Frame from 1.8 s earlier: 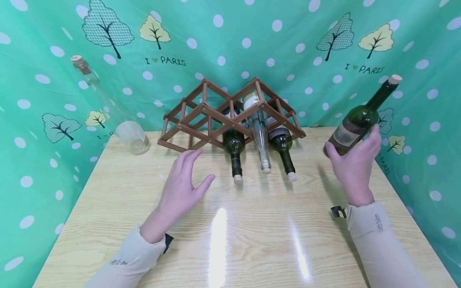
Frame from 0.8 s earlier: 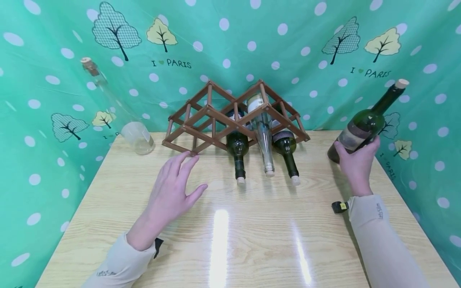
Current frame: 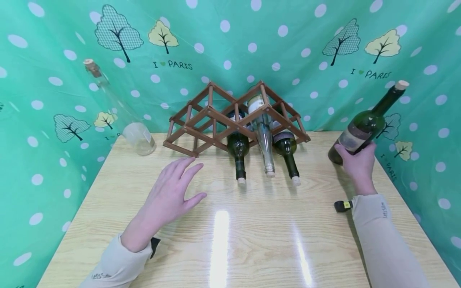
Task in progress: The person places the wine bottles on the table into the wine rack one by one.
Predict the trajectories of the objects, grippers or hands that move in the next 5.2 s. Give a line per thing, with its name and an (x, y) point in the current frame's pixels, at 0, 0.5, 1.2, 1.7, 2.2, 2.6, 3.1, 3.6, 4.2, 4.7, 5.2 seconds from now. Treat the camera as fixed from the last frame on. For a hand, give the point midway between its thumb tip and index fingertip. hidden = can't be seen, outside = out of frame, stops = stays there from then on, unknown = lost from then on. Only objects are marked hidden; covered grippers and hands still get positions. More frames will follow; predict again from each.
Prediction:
dark green wine bottle with cork: (364, 128) (363, 127) (357, 117) (356, 115) (353, 114) (350, 114) (344, 115) (336, 118) (325, 122) (316, 128) (304, 134)
left hand: (200, 181) (198, 180) (194, 178) (192, 177) (192, 175) (192, 174) (191, 172) (193, 170) (195, 167) (200, 165) (206, 165)
right hand: (354, 139) (354, 139) (349, 133) (350, 130) (351, 129) (352, 129) (352, 128) (352, 128) (349, 129) (343, 130) (335, 134)

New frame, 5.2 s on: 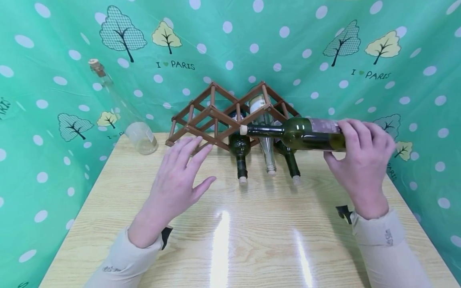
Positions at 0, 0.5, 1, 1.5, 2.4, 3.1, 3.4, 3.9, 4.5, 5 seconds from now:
dark green wine bottle with cork: (305, 134) (299, 139) (293, 142) (287, 147) (278, 154) (272, 158) (270, 159) (267, 163) (264, 164) (262, 162)
left hand: (209, 163) (218, 165) (223, 165) (225, 165) (230, 167) (233, 167) (232, 167) (232, 166) (230, 166) (226, 166)
right hand: (335, 133) (330, 136) (324, 139) (316, 142) (306, 149) (297, 156) (296, 158) (292, 162) stops

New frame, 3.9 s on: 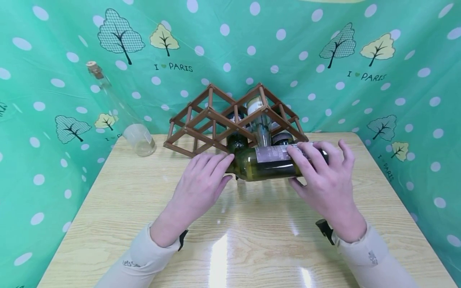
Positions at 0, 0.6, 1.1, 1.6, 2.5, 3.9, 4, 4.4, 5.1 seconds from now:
dark green wine bottle with cork: (264, 163) (262, 164) (259, 163) (254, 156) (239, 149) (214, 146) (213, 145) (207, 144) (198, 147)
left hand: (230, 167) (227, 167) (224, 167) (217, 164) (200, 162) (177, 165) (176, 165) (170, 165) (164, 172)
right hand: (289, 162) (287, 164) (288, 161) (293, 156) (301, 150) (310, 148) (311, 148) stops

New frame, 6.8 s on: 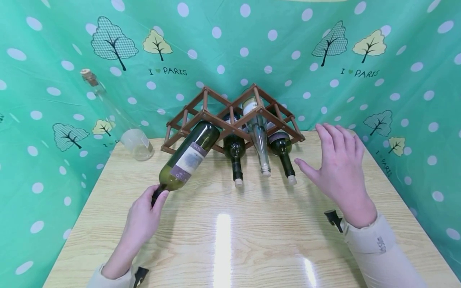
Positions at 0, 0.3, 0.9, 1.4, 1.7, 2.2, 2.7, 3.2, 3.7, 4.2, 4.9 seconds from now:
dark green wine bottle with cork: (186, 160) (189, 162) (191, 162) (193, 161) (193, 161) (198, 162) (201, 157) (204, 151) (206, 144) (208, 137) (208, 134)
left hand: (159, 188) (165, 191) (169, 196) (172, 196) (174, 198) (182, 200) (189, 193) (194, 186) (197, 177) (200, 167) (205, 162)

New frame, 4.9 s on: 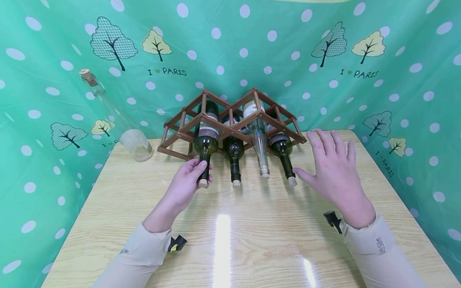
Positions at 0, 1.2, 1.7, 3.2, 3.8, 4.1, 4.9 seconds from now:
left hand: (204, 162) (204, 152) (204, 151) (181, 146) (132, 136) (120, 134) (114, 125)

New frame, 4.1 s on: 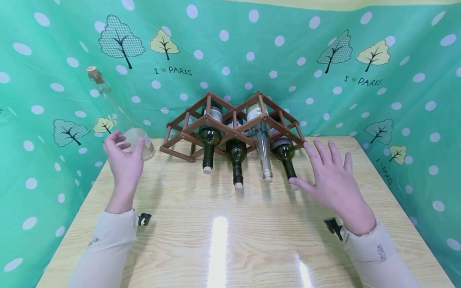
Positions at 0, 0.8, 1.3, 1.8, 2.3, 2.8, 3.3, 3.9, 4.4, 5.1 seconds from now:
tall clear glass bottle with cork: (123, 118) (123, 118) (123, 118) (123, 118) (122, 119) (113, 114) (103, 108) (91, 108) (95, 113) (123, 119)
left hand: (125, 132) (119, 124) (122, 125) (124, 125) (123, 126) (116, 123) (115, 119) (117, 122) (126, 124) (157, 131)

